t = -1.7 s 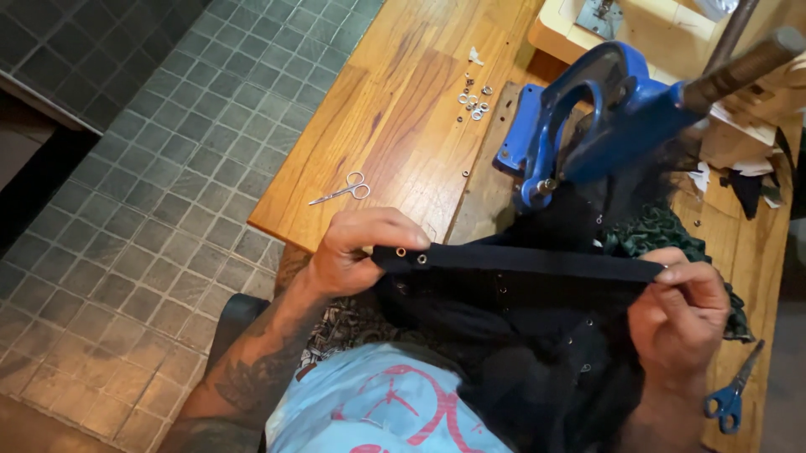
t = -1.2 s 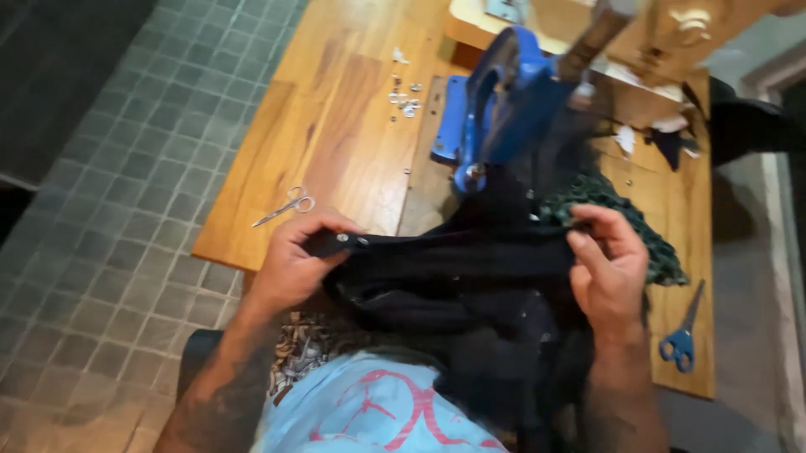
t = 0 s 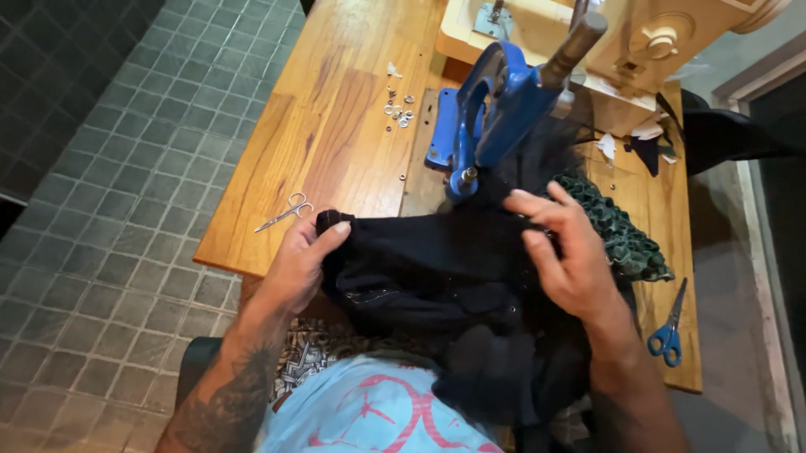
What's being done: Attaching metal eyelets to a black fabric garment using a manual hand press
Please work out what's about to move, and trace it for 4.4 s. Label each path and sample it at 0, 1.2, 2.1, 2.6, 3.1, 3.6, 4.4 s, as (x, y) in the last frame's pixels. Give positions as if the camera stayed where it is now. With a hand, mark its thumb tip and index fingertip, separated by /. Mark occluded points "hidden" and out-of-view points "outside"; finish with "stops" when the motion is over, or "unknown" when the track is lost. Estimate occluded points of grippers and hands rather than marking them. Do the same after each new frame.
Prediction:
black fabric garment: (447, 289) (463, 295) (466, 277) (468, 279) (474, 281) stops
small metal eyelet: hidden hidden hidden (408, 93) (478, 167) (487, 168) (486, 169)
left hand: (353, 226)/(352, 227) (367, 241)/(364, 218) (398, 95)/(399, 92) (410, 95)/(408, 94) (474, 165)/(473, 164) (487, 167)/(479, 171) (485, 167)/(485, 166)
right hand: (528, 228)/(533, 227) (512, 227)/(511, 207) (487, 218)/(490, 210) stops

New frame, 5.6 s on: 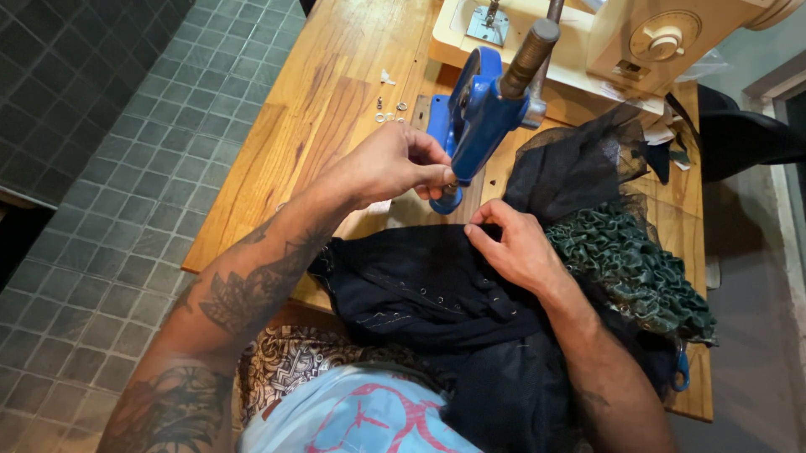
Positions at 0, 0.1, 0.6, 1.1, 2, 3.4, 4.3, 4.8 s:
black fabric garment: (453, 297) (453, 297) (449, 294) (433, 307) (468, 311) (463, 287) (461, 291) (463, 283)
left hand: (453, 177)/(455, 175) (452, 177)/(454, 174) (362, 247)/(360, 223) (363, 275)/(367, 258) (441, 258)/(440, 213) (446, 205)/(441, 192) (451, 206)/(433, 195) (448, 182)/(429, 182)
right hand: (470, 232)/(474, 224) (470, 231)/(474, 223) (501, 223)/(499, 206) (461, 246)/(468, 243) (445, 243)/(446, 235) (456, 204)/(462, 197) (458, 203)/(464, 197) (453, 173)/(458, 184)

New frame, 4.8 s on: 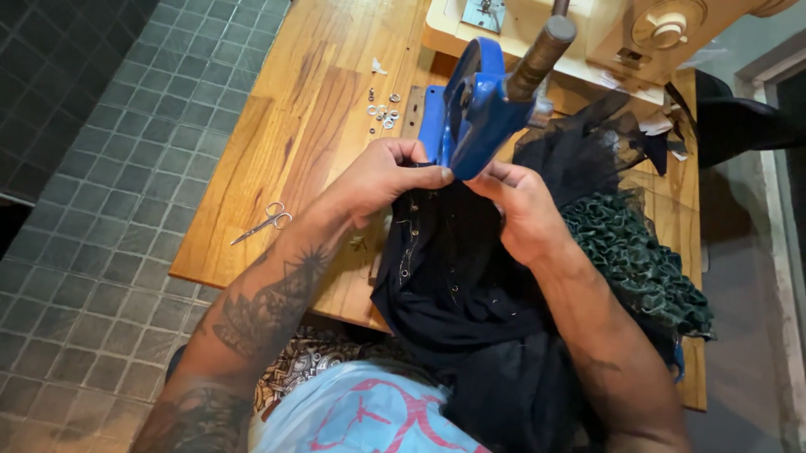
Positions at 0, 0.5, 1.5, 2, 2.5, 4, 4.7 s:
black fabric garment: (466, 283) (464, 286) (462, 288) (464, 294) (469, 301) (455, 298) (466, 299)
metal lever of the blue hand press: (560, 8) (560, 8) (560, 8) (560, 8) hidden (571, 233) hidden
left hand: (449, 178)/(428, 177) (446, 180)/(424, 183) (445, 182)/(423, 191) (440, 182)/(414, 192) (435, 189)/(413, 193) (424, 184)/(445, 173) (453, 206)/(448, 182)
right hand: (456, 171)/(461, 182) (455, 174)/(458, 185) (463, 196)/(469, 205) (517, 117)/(516, 122) unknown

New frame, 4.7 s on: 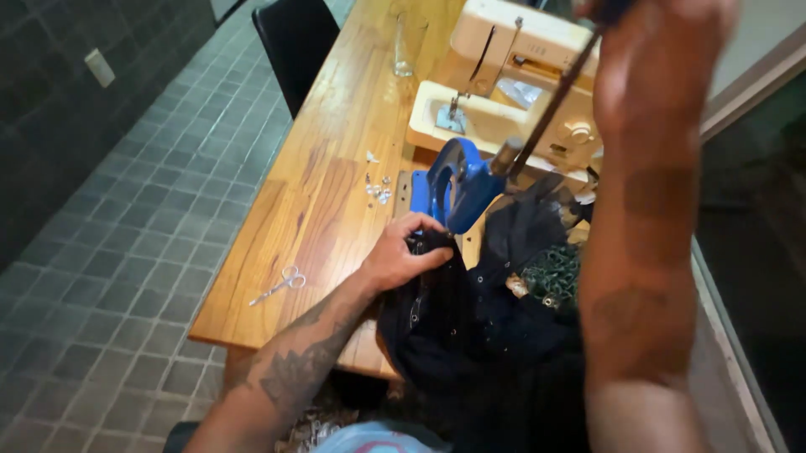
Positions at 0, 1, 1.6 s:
left hand: (449, 253)/(443, 236) (448, 230)/(447, 230) (445, 236)/(444, 229)

